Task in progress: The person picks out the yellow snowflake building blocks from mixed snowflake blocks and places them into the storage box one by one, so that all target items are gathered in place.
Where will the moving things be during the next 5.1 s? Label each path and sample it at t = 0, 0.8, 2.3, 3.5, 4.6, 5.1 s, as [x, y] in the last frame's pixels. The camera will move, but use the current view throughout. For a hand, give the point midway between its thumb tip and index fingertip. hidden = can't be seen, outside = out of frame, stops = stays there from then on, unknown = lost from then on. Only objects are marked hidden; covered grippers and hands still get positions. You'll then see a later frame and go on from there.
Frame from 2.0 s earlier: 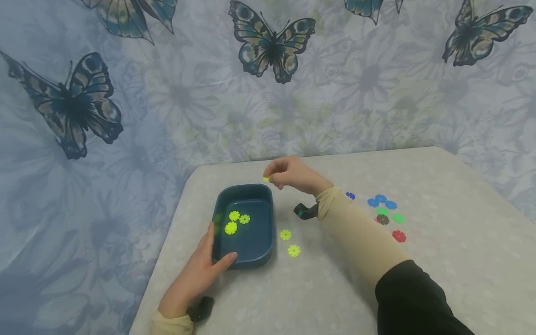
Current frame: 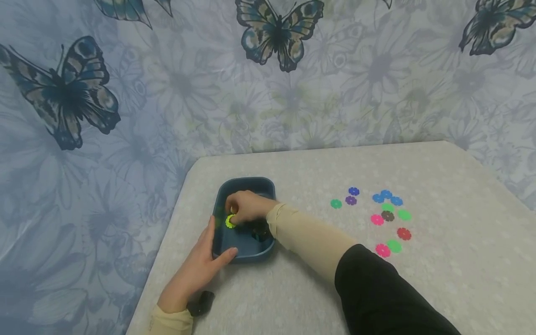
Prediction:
yellow snowflake block: [296, 246] [296, 246] [301, 246] [307, 246] [317, 191] [314, 186]
right hand: [222, 216] [276, 195] [296, 249] [301, 248] [310, 193] [307, 188]

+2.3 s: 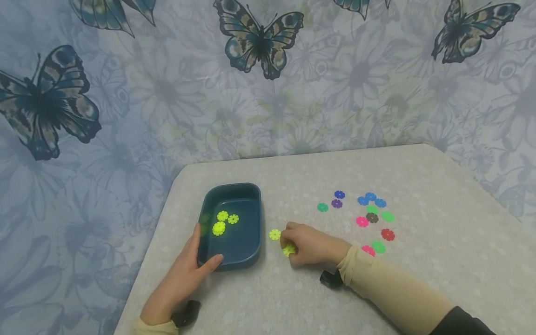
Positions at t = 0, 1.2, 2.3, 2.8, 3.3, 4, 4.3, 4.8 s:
yellow snowflake block: [288, 250] [293, 249] [301, 195] [298, 190] [240, 182] [210, 215] [215, 222] [216, 227]
right hand: [283, 254] [288, 252] [295, 197] [292, 192] [234, 184] [205, 215] [208, 223] [209, 228]

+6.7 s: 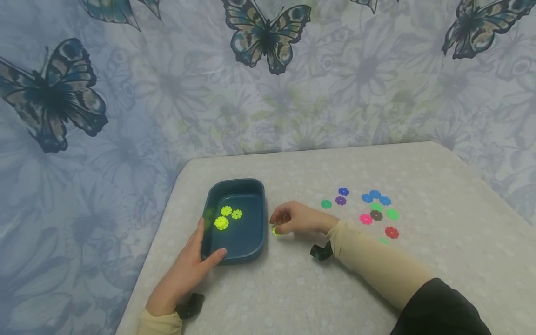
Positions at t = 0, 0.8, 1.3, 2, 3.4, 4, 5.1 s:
yellow snowflake block: [277, 231] [279, 234] [280, 234] [281, 234] [290, 231] [293, 222] [282, 184]
right hand: [267, 228] [271, 235] [272, 237] [274, 237] [285, 233] [287, 223] [275, 186]

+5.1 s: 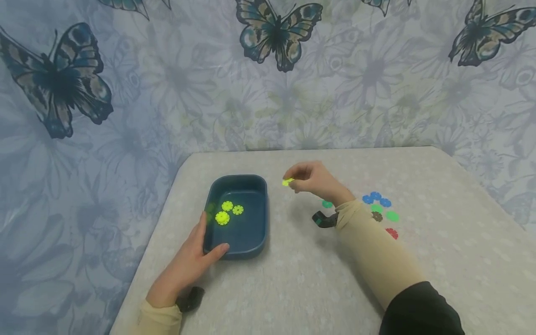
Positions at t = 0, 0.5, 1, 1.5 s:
yellow snowflake block: [287, 181] [227, 195] [214, 209] [219, 216]
right hand: [280, 183] [221, 194] [208, 208] [211, 216]

